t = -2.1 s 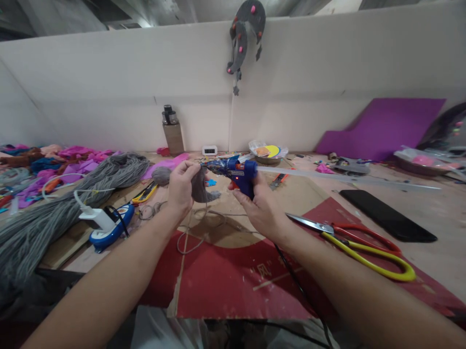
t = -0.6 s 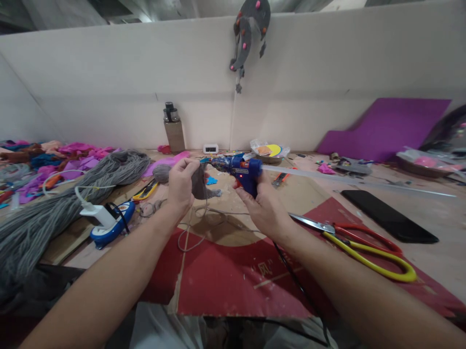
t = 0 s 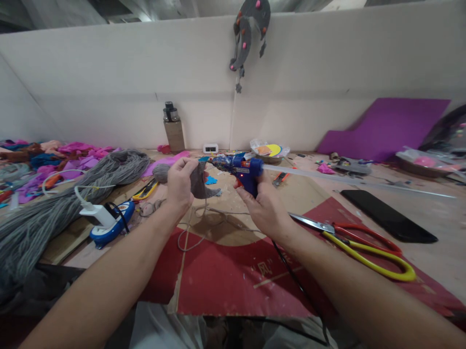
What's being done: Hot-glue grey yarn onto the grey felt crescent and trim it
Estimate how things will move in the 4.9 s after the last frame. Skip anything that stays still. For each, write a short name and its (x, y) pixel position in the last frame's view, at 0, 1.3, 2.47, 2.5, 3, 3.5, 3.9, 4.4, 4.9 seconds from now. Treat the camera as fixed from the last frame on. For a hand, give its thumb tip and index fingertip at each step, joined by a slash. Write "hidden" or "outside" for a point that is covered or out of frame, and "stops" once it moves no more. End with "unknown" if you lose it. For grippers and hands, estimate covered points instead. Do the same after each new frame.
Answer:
blue hot glue gun: (247, 169) (245, 169) (271, 185) stops
grey felt crescent: (199, 185) (201, 186) (194, 170) (193, 170) (202, 186) (206, 189) (207, 190) (209, 191) (215, 191)
grey yarn strand: (205, 207) (208, 208) (211, 198) (211, 198) (228, 198) (232, 204) (235, 204) stops
left hand: (200, 160)/(195, 165) (204, 162)/(199, 167) (203, 165)/(202, 168) (203, 166)/(202, 168) (209, 160)/(202, 165) (211, 163)/(206, 168) (211, 164)/(207, 169) (216, 165)/(209, 170) (222, 163)/(217, 168)
right hand: (239, 185)/(238, 172) (238, 186)/(236, 172) (224, 178)/(230, 172) (218, 179)/(225, 171) (217, 166)/(219, 171) (220, 165)/(219, 169) (221, 165)/(221, 169) (221, 166)/(223, 171) (224, 164)/(224, 167)

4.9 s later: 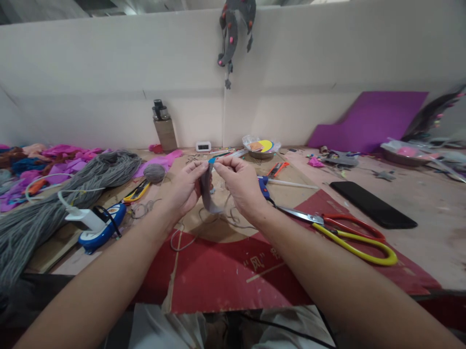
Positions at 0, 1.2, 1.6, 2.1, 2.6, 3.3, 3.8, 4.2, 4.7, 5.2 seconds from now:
blue hot glue gun: (262, 182) (262, 182) (262, 182) (262, 182) (262, 182) (262, 182) (255, 180) (256, 157) (233, 163) (231, 166)
grey felt crescent: (206, 190) (208, 192) (210, 189) (214, 180) (211, 176) (204, 166) (197, 166) (197, 167) (201, 167) (202, 170)
grey yarn strand: (227, 201) (227, 199) (225, 197) (226, 198) (222, 198) (221, 200) (205, 205) stops
left hand: (212, 161)/(208, 166) (216, 165)/(217, 168) (220, 167)/(221, 163) (216, 169)/(217, 170) (213, 165)/(210, 166) (201, 160)/(196, 159) (191, 158)/(186, 156) (191, 158)/(186, 157) (197, 162)/(194, 160) (200, 164)/(198, 161)
right hand: (213, 163)/(214, 165) (214, 162)/(215, 164) (217, 162)/(223, 159) (216, 165)/(217, 167) (218, 165)/(221, 161) (210, 172)/(212, 182) (253, 188)/(258, 185) (250, 173)/(246, 169) (225, 180)/(223, 179) (225, 183)/(223, 179)

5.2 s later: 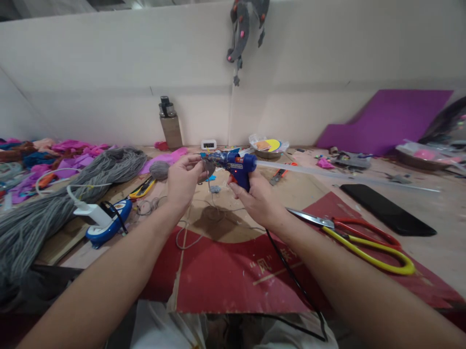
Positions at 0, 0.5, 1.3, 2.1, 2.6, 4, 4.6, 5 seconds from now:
blue hot glue gun: (240, 165) (241, 164) (244, 162) (240, 165) (241, 165) (275, 183) stops
grey felt crescent: (208, 168) (208, 167) (207, 165) (209, 167) (209, 167) (217, 171) (221, 173) (221, 173)
grey yarn strand: (213, 201) (213, 201) (213, 200) (213, 201) (214, 201) (232, 199) stops
left hand: (206, 161)/(204, 158) (205, 159)/(203, 158) (204, 158)/(202, 157) (207, 161)/(205, 158) (207, 161)/(206, 159) (217, 163)/(213, 161) (222, 164)/(217, 164) (220, 164)/(215, 165)
right hand: (232, 181)/(230, 178) (232, 180)/(231, 179) (235, 179)/(235, 176) (230, 182)/(230, 176) (230, 183)/(229, 177) (223, 165)/(225, 165) (225, 163)/(224, 165) (228, 163)/(226, 165)

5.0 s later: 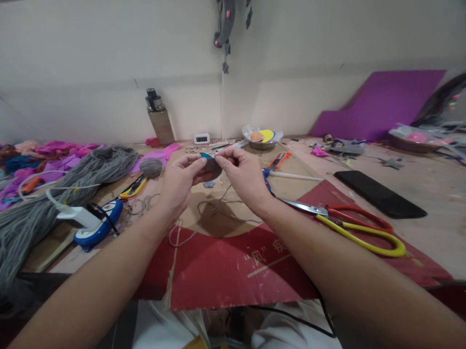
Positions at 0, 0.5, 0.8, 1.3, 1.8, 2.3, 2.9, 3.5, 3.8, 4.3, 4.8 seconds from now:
right hand: (217, 157)/(215, 158) (216, 157)/(217, 162) (219, 156)/(219, 160) (215, 158)/(216, 162) (213, 159)/(215, 163) (214, 161)/(212, 160) (215, 161)/(213, 162) (212, 166)/(208, 164) stops

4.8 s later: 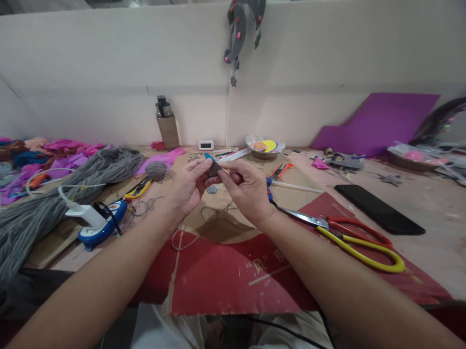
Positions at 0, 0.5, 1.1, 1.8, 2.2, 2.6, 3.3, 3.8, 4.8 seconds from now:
grey felt crescent: (213, 169) (212, 170) (214, 173) (216, 172) (213, 168) (217, 169) (214, 169) (221, 177) (209, 176)
grey yarn strand: (228, 206) (227, 206) (228, 208) (229, 208) (229, 208) (231, 206) (232, 206) (231, 206) (216, 210)
left hand: (214, 159)/(212, 162) (213, 162)/(211, 163) (213, 161)/(213, 163) (219, 164)/(213, 165) (223, 173)/(211, 163) (226, 171)/(216, 163) (225, 174)/(213, 163) (225, 171)/(218, 164) (210, 159)/(208, 164)
right hand: (221, 172)/(217, 167) (218, 175)/(214, 170) (221, 169)/(217, 167) (222, 169)/(219, 168) (223, 168)/(218, 167) (224, 168)/(220, 168) (227, 166)/(222, 167) (226, 168)/(221, 167) (215, 181)/(203, 162)

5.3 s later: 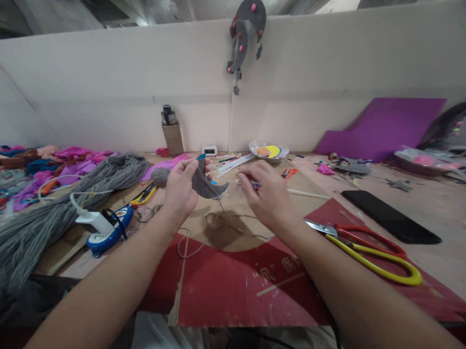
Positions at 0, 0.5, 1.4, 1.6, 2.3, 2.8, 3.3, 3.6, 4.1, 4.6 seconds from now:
blue hot glue gun: (256, 184) (255, 179) (252, 168) (251, 171) (249, 172) (249, 173) (250, 173) (261, 165) (254, 195) (257, 195)
grey felt crescent: (204, 185) (204, 187) (209, 193) (209, 193) (210, 195) (211, 195) (211, 195) (207, 190) (204, 183) (209, 181)
left hand: (203, 159)/(199, 161) (203, 162)/(199, 160) (209, 167)/(206, 167) (212, 168)/(208, 168) (214, 170)/(209, 168) (214, 170)/(210, 170) (214, 169)/(210, 169) (209, 165)/(203, 166) (208, 164)/(203, 164) (211, 170)/(206, 166)

